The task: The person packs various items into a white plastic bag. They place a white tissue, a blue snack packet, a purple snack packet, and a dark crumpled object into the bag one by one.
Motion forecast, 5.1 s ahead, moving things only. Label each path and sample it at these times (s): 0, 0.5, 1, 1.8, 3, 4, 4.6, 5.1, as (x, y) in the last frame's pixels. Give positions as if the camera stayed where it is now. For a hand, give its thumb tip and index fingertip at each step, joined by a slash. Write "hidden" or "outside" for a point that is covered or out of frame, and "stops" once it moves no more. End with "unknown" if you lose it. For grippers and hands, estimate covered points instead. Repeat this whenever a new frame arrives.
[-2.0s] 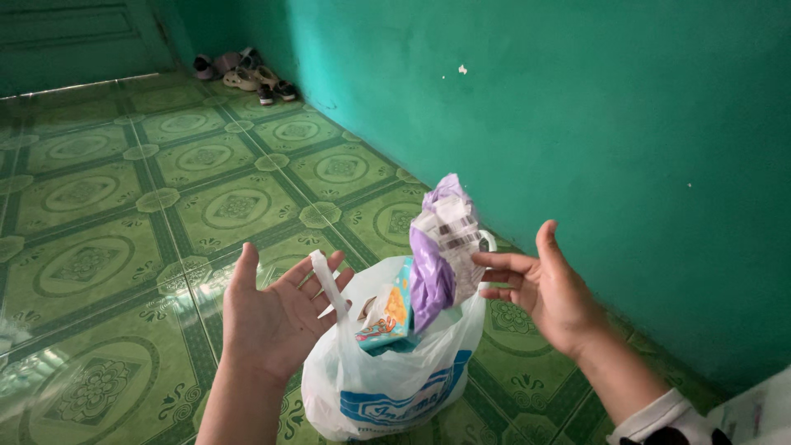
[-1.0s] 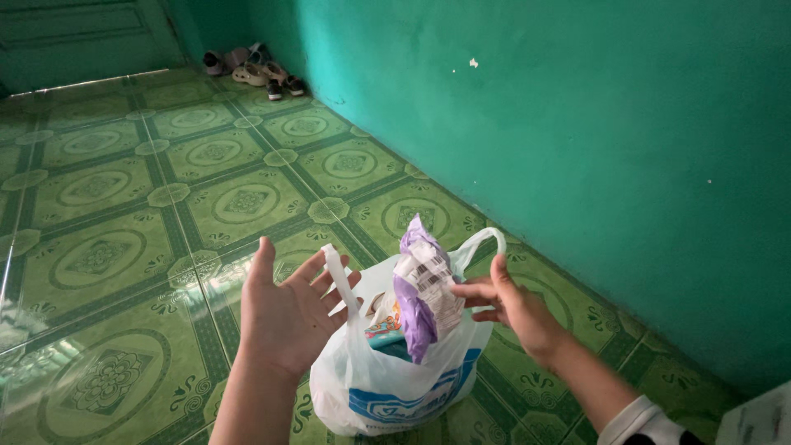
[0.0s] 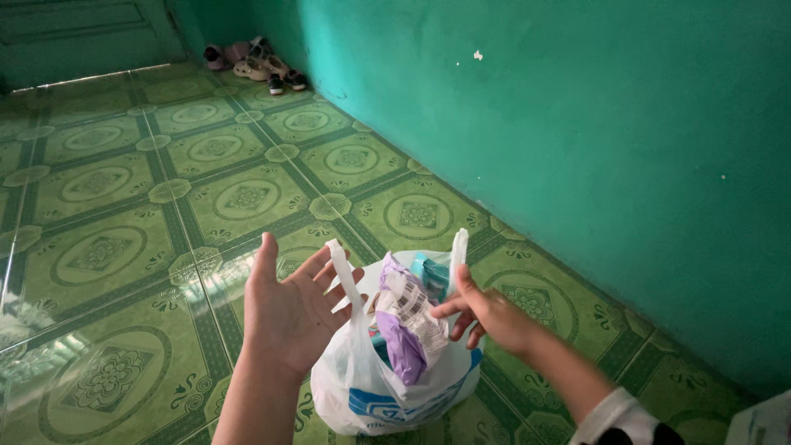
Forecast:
white plastic bag with blue logo: (394, 362) (393, 362) (393, 363) (392, 361) (400, 364) (466, 380) (548, 396) (569, 408)
purple packet with white label: (407, 319) (389, 309) (383, 313) (390, 315) (390, 315) (481, 354) (581, 352) (608, 347)
left hand: (268, 238)/(341, 246) (268, 234)/(344, 245) (271, 238)/(347, 245) (263, 240)/(344, 241) (313, 235)/(359, 246) (444, 240)/(473, 262) (504, 258)/(549, 269) (519, 270)/(564, 279)
right hand: (467, 268)/(435, 318) (438, 249)/(412, 293) (424, 258)/(400, 291) (448, 250)/(412, 277) (523, 236)/(454, 258) (657, 278)/(562, 284) (788, 316)/(661, 304) outside/(731, 347)

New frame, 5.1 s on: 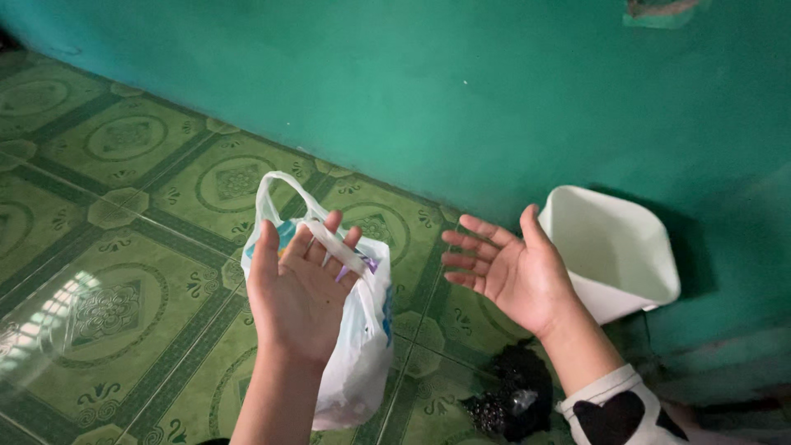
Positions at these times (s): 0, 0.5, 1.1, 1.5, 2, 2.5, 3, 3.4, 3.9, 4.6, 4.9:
white plastic bag with blue logo: (355, 334) (391, 289) (419, 292) (420, 295) (422, 299) stops
purple packet with white label: (368, 265) (431, 236) (469, 291) stops
left hand: (261, 225)/(325, 215) (295, 148)/(361, 153) (300, 180)/(365, 191) (313, 191)/(362, 199) (318, 208)/(357, 208) (350, 217)/(372, 210) (340, 210)/(371, 210) (339, 210)/(369, 211) (341, 207)/(373, 212) (324, 203)/(363, 211) (323, 201)/(366, 212)
right hand: (535, 204)/(460, 221) (580, 209)/(497, 222) (599, 228)/(513, 240) (593, 246)/(516, 254) (606, 279)/(540, 282) (589, 297)/(538, 302) (562, 321)/(535, 334) (524, 347)/(530, 350) (512, 371)/(543, 365) (518, 393)/(541, 371) (529, 379)/(555, 373)

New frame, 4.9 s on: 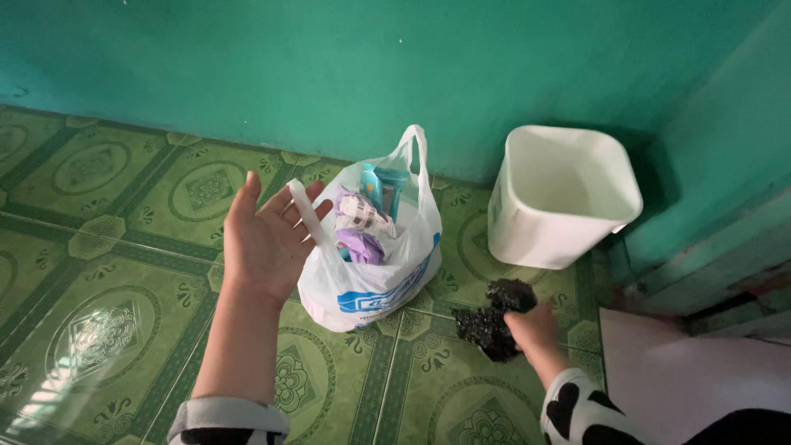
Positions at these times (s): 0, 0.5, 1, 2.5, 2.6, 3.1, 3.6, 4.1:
crumpled black plastic: (494, 320) (496, 291) (500, 242) (386, 126) (373, 139) (358, 189) (334, 212) (323, 223)
left hand: (248, 177)/(305, 183) (244, 175)/(306, 178) (235, 171)/(304, 181) (228, 182)/(294, 193) (230, 184)/(294, 195) (231, 190)/(296, 198) (218, 197)/(282, 196) (201, 209)/(279, 199)
right hand: (509, 315)/(534, 305) (513, 291)/(534, 275) (524, 251)/(548, 238) (402, 169)/(444, 121) (393, 182)/(430, 134) (365, 226)/(391, 170) (340, 237)/(356, 212) (344, 255)/(333, 226)

